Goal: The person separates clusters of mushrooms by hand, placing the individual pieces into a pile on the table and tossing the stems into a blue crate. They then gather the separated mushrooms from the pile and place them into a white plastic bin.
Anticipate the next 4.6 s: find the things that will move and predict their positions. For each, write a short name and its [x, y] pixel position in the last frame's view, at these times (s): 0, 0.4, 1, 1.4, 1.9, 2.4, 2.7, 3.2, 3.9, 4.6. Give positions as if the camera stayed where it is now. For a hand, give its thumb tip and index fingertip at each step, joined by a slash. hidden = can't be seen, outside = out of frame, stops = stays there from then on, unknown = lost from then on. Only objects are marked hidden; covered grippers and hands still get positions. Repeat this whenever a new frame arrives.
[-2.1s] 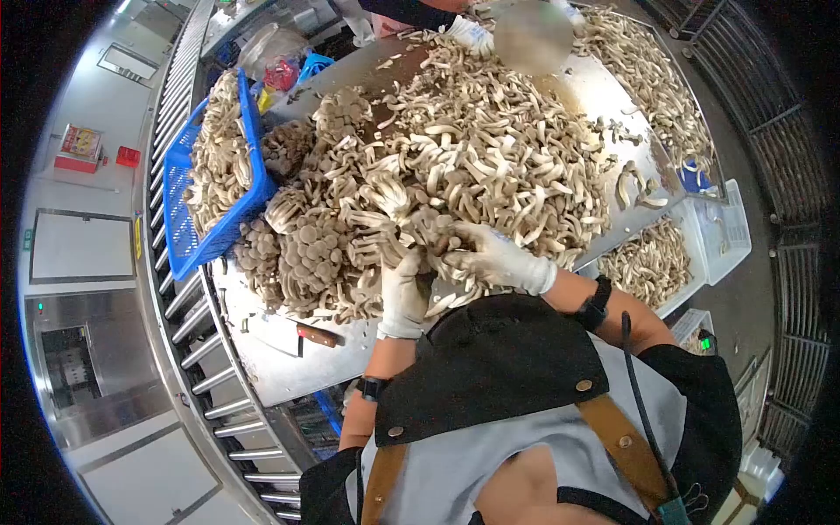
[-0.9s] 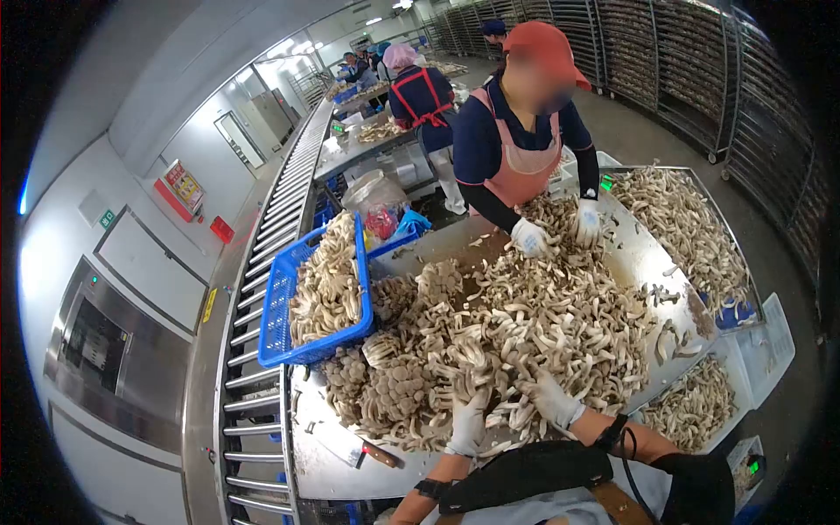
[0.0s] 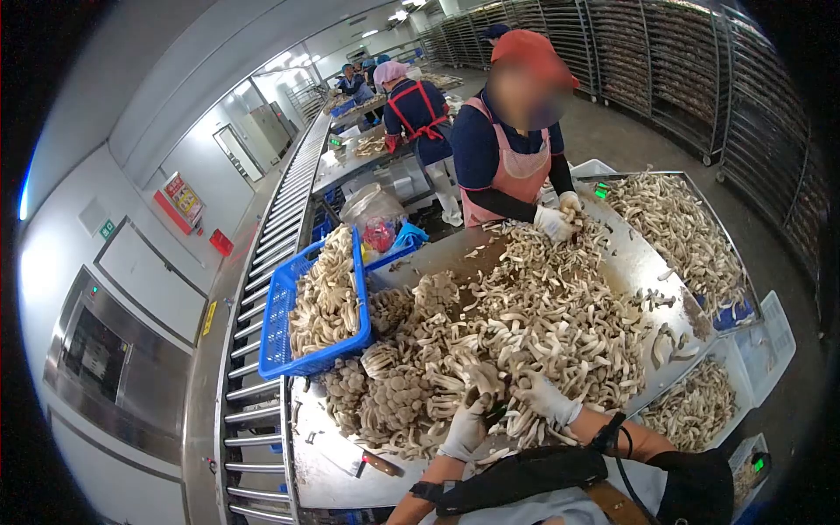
small brown-capped mushroom clump: [487, 383] [499, 387] [501, 397] [499, 384] [489, 357] hidden hidden hidden hidden hidden
left hand: [490, 398]/[487, 380] [500, 406]/[494, 383] [505, 409]/[508, 397] [496, 391]/[496, 375] [498, 357]/[497, 355] [524, 416]/[513, 395] [523, 419]/[515, 404] [511, 416]/[511, 405] [509, 411]/[513, 401] [490, 438]/[489, 432]
right hand: [510, 394]/[510, 377] [501, 401]/[510, 371] [512, 402]/[509, 380] [510, 379]/[508, 350] [508, 342]/[517, 310] [539, 420]/[538, 396] [524, 416]/[536, 409] [516, 404]/[518, 395] [517, 404]/[513, 395] [522, 418]/[514, 400]

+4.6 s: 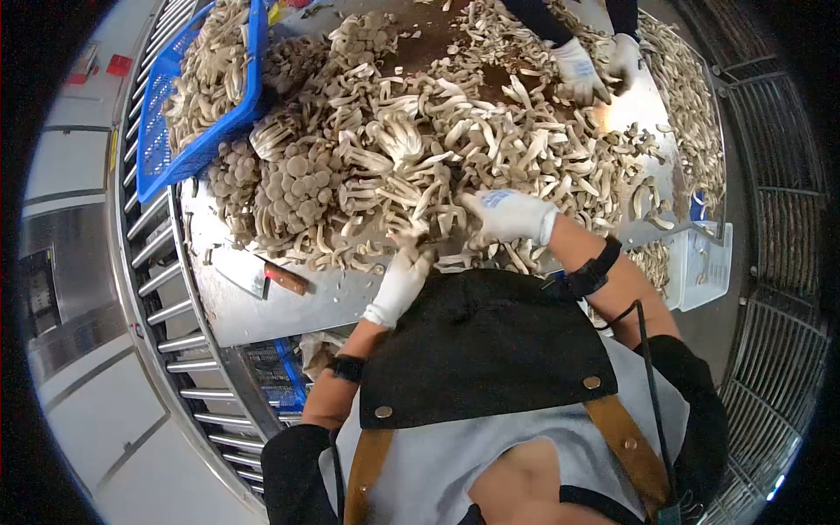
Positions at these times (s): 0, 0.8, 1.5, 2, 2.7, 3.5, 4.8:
mushroom clump with long splayed stems: [375, 186] [375, 186] [375, 186] [375, 186] [375, 186] [382, 184] [411, 187]
left hand: [428, 253]/[426, 241] [407, 194]/[406, 191] [393, 241]/[406, 235] [407, 246]/[403, 234] [443, 188]/[431, 162] [415, 210]/[411, 180] [427, 217]/[429, 216]
right hand: [478, 235]/[467, 204] [411, 203]/[413, 185] [417, 238]/[416, 225] [426, 230]/[427, 206] [458, 177]/[471, 156] [442, 194]/[447, 157] [436, 197]/[446, 145]

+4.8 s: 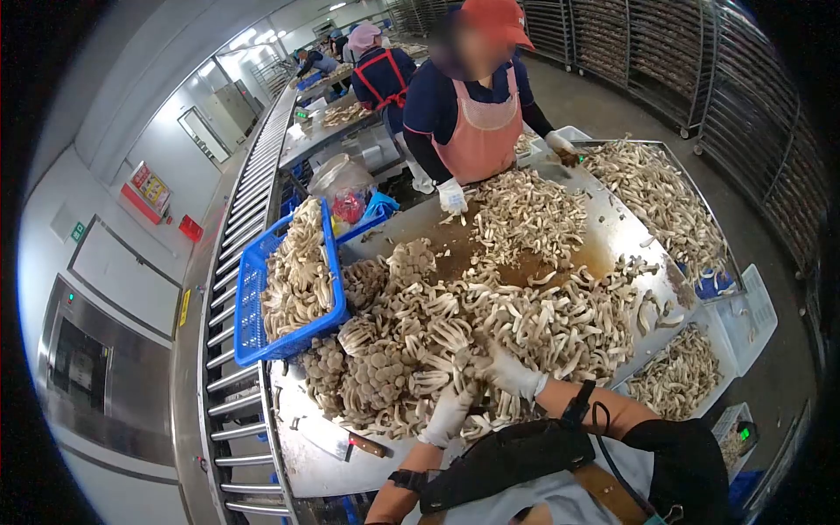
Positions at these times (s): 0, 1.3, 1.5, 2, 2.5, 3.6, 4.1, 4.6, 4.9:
fan-shaped mushroom cluster with pale stems: [449, 333] [445, 324] [438, 356] [441, 389] [469, 409] hidden hidden hidden hidden
left hand: [471, 382]/[473, 382] [440, 377]/[443, 370] [437, 356]/[444, 350] [470, 406]/[470, 392] [478, 414]/[476, 405] [436, 403]/[439, 399] [456, 390]/[452, 380] [459, 396]/[457, 389] [426, 407]/[427, 400]
right hand: [474, 368]/[477, 334] [450, 338]/[445, 316] [458, 362]/[456, 342] [477, 392]/[477, 378] [480, 404]/[478, 388] [483, 353]/[481, 344] [474, 382]/[474, 371] [468, 379]/[468, 370] [437, 357]/[446, 346]

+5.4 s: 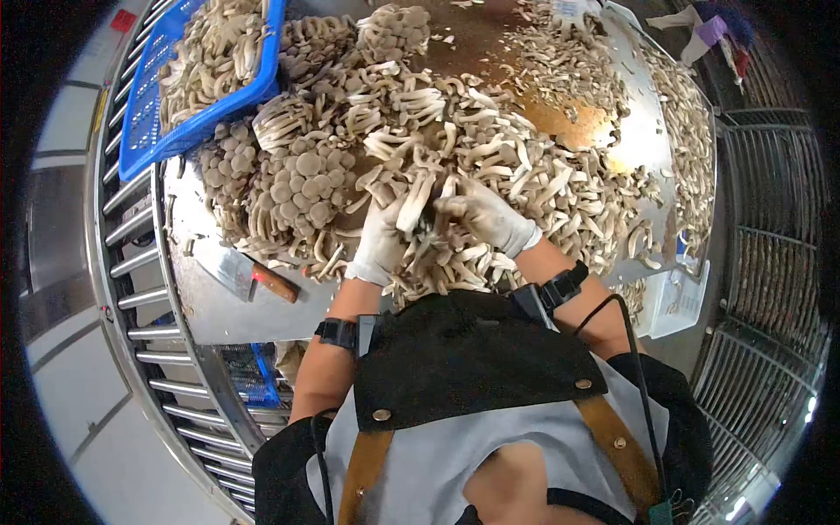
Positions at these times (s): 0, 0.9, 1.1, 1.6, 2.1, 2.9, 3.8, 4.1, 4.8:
large mushroom cluster with round grey-brown caps: [307, 186] [307, 186] [307, 186] [307, 186] [307, 186] [307, 186] [307, 186] [307, 186] [324, 178]
left hand: [409, 192]/[410, 176] [415, 266]/[418, 250] [420, 257]/[420, 237] [407, 238]/[410, 224] [397, 156]/[400, 130] [424, 200]/[412, 177] [393, 247]/[387, 208] [403, 284]/[408, 243] [287, 142]/[300, 138]
right hand: [437, 208]/[425, 184] [429, 232]/[429, 195] [426, 239]/[421, 219] [426, 228]/[413, 212] [423, 165]/[439, 148] [431, 113]/[426, 87] [463, 180]/[464, 148] [470, 292]/[453, 290] [339, 224]/[347, 153]

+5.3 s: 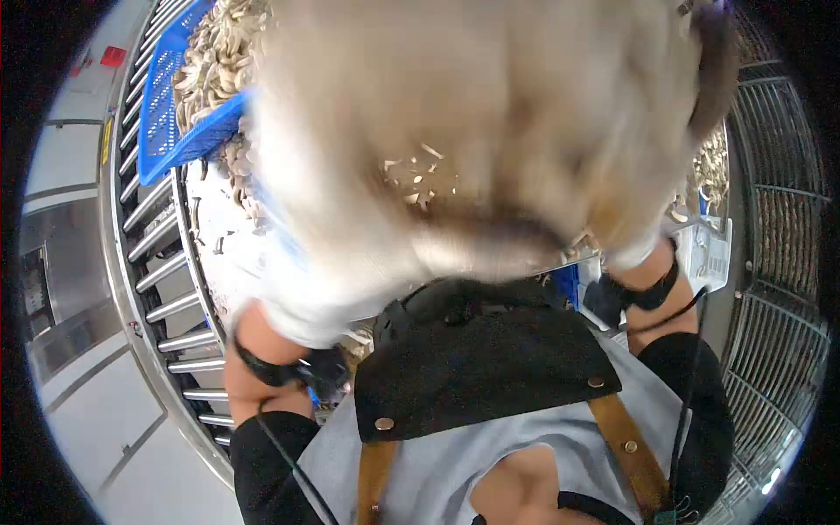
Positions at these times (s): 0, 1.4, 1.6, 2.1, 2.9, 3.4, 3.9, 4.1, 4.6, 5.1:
left hand: [484, 275]/[484, 148] [440, 220]/[430, 196] [456, 227]/[448, 205] [507, 229]/[492, 201] [571, 221]/[559, 199] [575, 226]/[567, 196] [565, 202]/[553, 192] [522, 198]/[502, 186] [554, 195]/[546, 180] [539, 206]/[543, 199]
right hand: [503, 163]/[535, 64] [487, 204]/[486, 178] [492, 217]/[499, 174] [536, 212]/[530, 197] [677, 234]/[679, 214] [577, 208]/[569, 185] [592, 174]/[605, 136] [535, 178]/[534, 155] [558, 177]/[552, 152] [563, 196]/[545, 166]

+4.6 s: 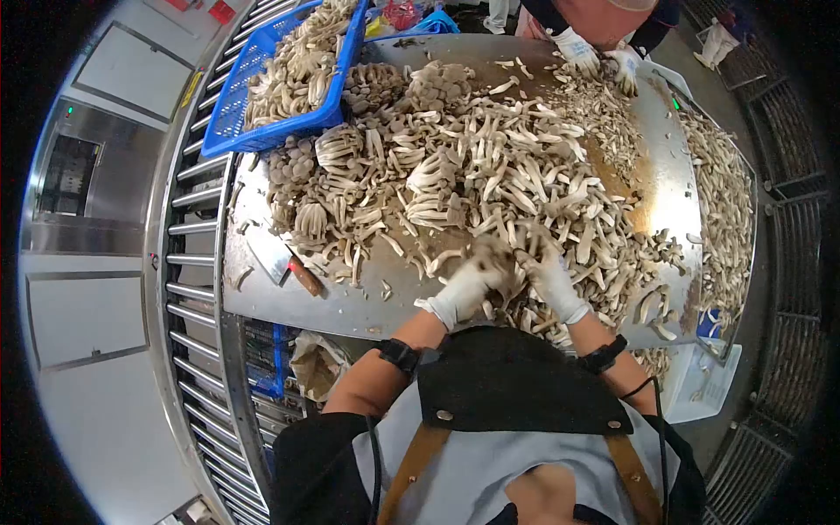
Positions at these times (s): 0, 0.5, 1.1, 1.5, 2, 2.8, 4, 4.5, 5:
mushroom cluster with thick cream stems: [432, 173] [432, 173] [432, 173] [432, 173] [432, 173] [432, 173] [440, 166] [452, 195] [479, 201]
small mushroom clump with curved stems: [433, 210] [433, 210] [433, 210] [470, 227] [491, 229] [494, 245] hidden hidden hidden
left hand: [506, 278]/[508, 264] [489, 285]/[497, 279] [479, 261]/[466, 246] [467, 234]/[466, 228] [485, 242]/[487, 223] [489, 260]/[494, 257] [449, 193]/[435, 155] [456, 199]/[462, 191] [497, 227]/[494, 196]
right hand: [522, 263]/[526, 239] [512, 281]/[506, 250] [505, 246]/[513, 219] [493, 251]/[507, 218] [510, 237]/[512, 213] [499, 255]/[499, 227] [527, 228]/[512, 209] [471, 223]/[480, 201] [507, 230]/[514, 208]

